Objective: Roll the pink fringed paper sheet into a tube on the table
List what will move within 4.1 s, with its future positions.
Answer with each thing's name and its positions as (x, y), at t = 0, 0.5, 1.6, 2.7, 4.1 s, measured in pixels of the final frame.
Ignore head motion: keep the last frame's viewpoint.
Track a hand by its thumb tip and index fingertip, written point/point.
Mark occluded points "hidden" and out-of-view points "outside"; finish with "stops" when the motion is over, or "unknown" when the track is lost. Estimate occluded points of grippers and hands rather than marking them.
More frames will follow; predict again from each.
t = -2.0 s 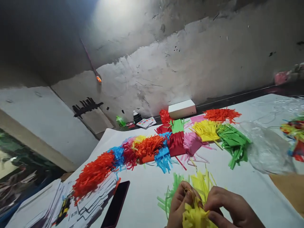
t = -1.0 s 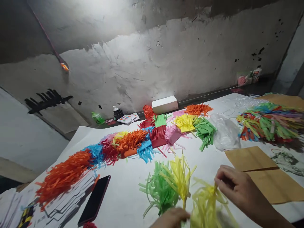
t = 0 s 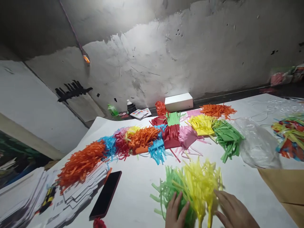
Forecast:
yellow paper tassel: (208, 187) (189, 176) stops
left hand: (192, 221)/(190, 202) (167, 169)/(170, 169) (184, 141)/(184, 145) (187, 140)/(185, 144) (186, 140)/(185, 143)
right hand: (213, 214)/(209, 198) (195, 152)/(195, 157) (184, 137)/(185, 142) (184, 136)/(185, 140) (189, 146)/(181, 139)

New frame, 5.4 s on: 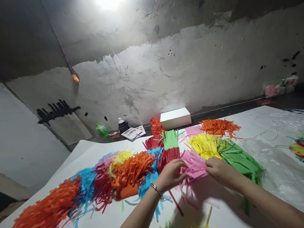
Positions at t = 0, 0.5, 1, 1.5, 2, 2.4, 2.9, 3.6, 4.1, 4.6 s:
pink fringed paper sheet: (198, 167) (205, 170) (230, 179) (237, 201) outside outside outside outside outside outside
stack of pink fringed paper: (190, 167) (188, 169) (173, 133) (191, 151) stops
left hand: (189, 174)/(190, 171) (177, 157)/(177, 160) (166, 125)/(165, 127) (229, 216)/(231, 186) outside outside outside outside outside outside
right hand: (207, 168)/(211, 175) (217, 168)/(218, 175) (247, 177)/(248, 181) (244, 209)/(234, 208) outside unknown

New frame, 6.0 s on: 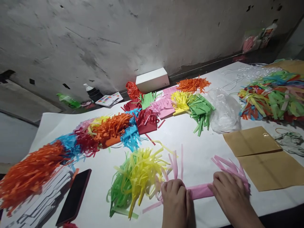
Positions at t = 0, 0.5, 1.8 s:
left hand: (184, 189)/(189, 196) (187, 187)/(188, 189) (193, 195)/(194, 199)
right hand: (212, 183)/(214, 189) (210, 196)/(199, 195) (204, 195)/(200, 202)

